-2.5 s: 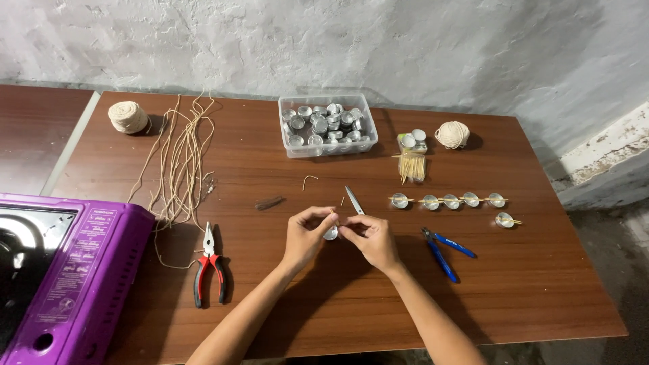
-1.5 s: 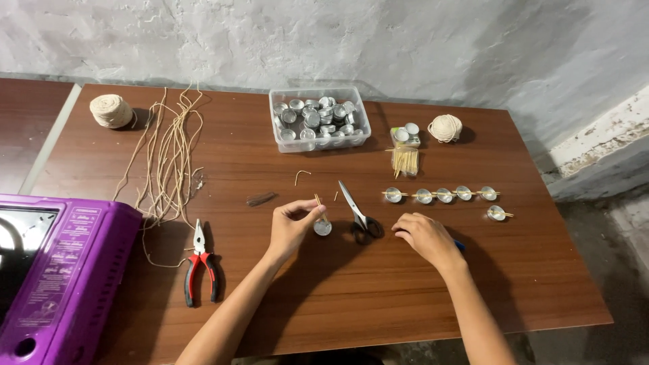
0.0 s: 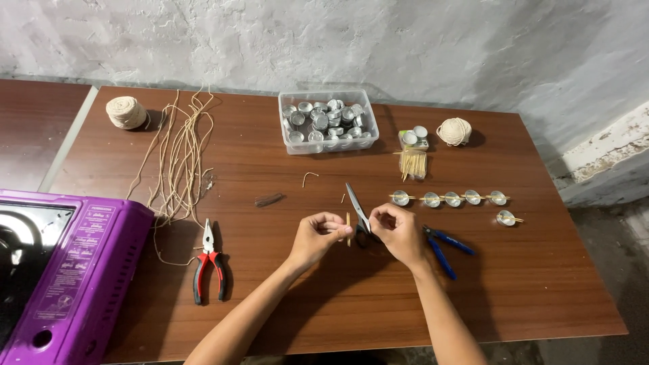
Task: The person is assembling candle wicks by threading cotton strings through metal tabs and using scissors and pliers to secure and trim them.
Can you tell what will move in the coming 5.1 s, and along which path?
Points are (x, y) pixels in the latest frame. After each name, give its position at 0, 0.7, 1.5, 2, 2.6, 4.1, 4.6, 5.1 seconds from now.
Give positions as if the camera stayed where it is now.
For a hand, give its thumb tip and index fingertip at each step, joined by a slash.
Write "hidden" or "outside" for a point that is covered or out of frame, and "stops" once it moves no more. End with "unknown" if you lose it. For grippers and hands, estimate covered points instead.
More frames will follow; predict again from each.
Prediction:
left hand: (351, 231)/(345, 221) (348, 223)/(341, 211) (353, 227)/(350, 218) (349, 222)/(345, 214) (342, 226)/(350, 220) (347, 230)/(349, 224) (344, 222)/(342, 218) (339, 215)/(338, 214)
right hand: (368, 219)/(370, 219) (365, 221)/(364, 223) (347, 219)/(349, 212) (346, 219)/(346, 214) (344, 220)/(344, 210) (347, 233)/(348, 214) (345, 226)/(348, 208) (345, 223)/(345, 215)

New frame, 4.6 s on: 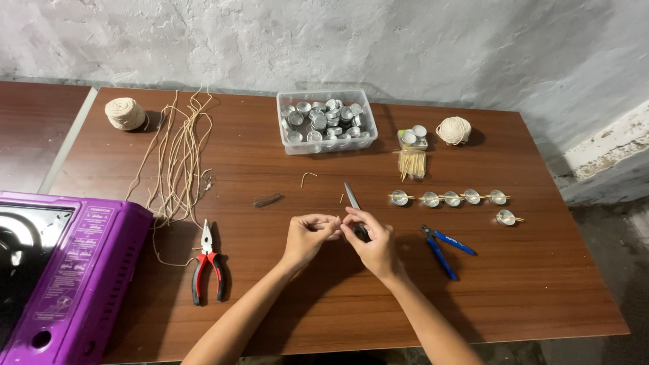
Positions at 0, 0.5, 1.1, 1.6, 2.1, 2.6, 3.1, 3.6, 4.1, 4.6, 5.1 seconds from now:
pair of wooden toothpicks: (340, 225) (339, 220) (337, 219) (338, 220) (339, 221) (341, 222) (349, 222) (346, 224) (353, 224) stops
right hand: (342, 226)/(345, 208) (342, 223)/(342, 215) (342, 220)/(337, 216) (343, 219)/(337, 216) (346, 218)/(334, 220) (353, 227)/(340, 227) (341, 226)/(338, 218) stops

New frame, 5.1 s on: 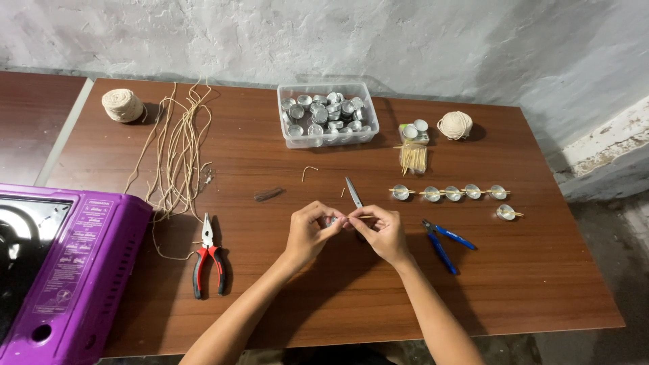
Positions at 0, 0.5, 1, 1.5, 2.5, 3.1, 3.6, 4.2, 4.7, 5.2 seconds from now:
left hand: (346, 220)/(343, 218) (342, 221)/(339, 218) (339, 215)/(336, 213) (341, 215)/(338, 213) (346, 222)/(346, 220) (346, 225)/(346, 224) (347, 225)/(338, 234) (346, 222)/(333, 233) (348, 226)/(346, 221) (344, 224)/(343, 222)
right hand: (345, 220)/(345, 214) (346, 221)/(346, 217) (345, 218)/(346, 213) (344, 217)/(343, 213) (350, 220)/(351, 220) (349, 224)/(350, 225) (350, 229)/(349, 228) (348, 224)/(349, 225) (350, 223)/(350, 224) (349, 222)/(351, 219)

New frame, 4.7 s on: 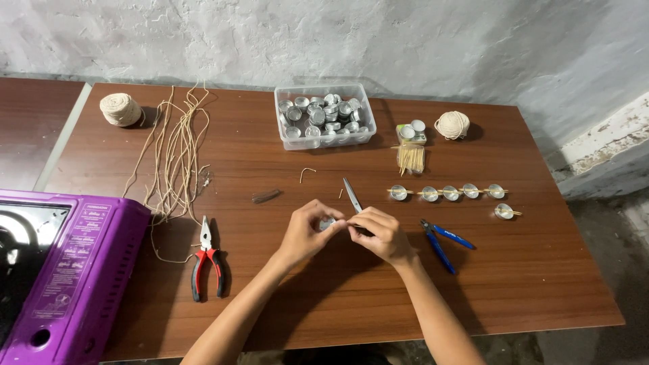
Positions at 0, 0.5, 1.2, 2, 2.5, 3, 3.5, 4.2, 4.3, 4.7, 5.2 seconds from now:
left hand: (345, 226)/(344, 222) (341, 224)/(340, 223) (347, 222)/(347, 223) (344, 225)/(341, 221) (344, 223)/(340, 227) (347, 222)/(339, 236) (345, 221)/(340, 221) (339, 221)/(338, 221) (341, 221)/(339, 221) (340, 216)/(337, 217) (340, 218)/(337, 225)

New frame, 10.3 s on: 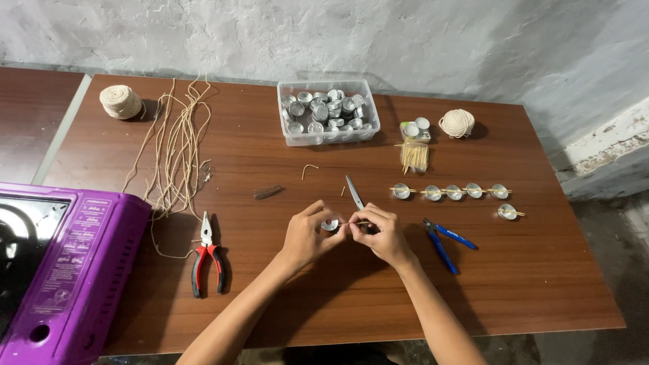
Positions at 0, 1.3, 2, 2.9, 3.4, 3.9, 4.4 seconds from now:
red and black needle-nose pliers: (207, 253) (207, 253) (240, 259) (265, 253) (261, 247) (314, 256) (370, 225)
pair of wooden toothpicks: (357, 224) (349, 217) (354, 216) (310, 229) (242, 215) (277, 205) (304, 187)
left hand: (345, 226)/(340, 224) (314, 229)/(310, 215) (261, 273)/(226, 260) (295, 225)/(291, 212) (237, 202)/(226, 184) (276, 201)/(277, 184) (305, 189)/(304, 171)
right hand: (350, 223)/(351, 223) (350, 217)/(351, 217) (353, 218)/(358, 216) (321, 245)/(322, 229) (245, 295)/(250, 252) (319, 279)/(324, 253) (389, 243)/(367, 231)

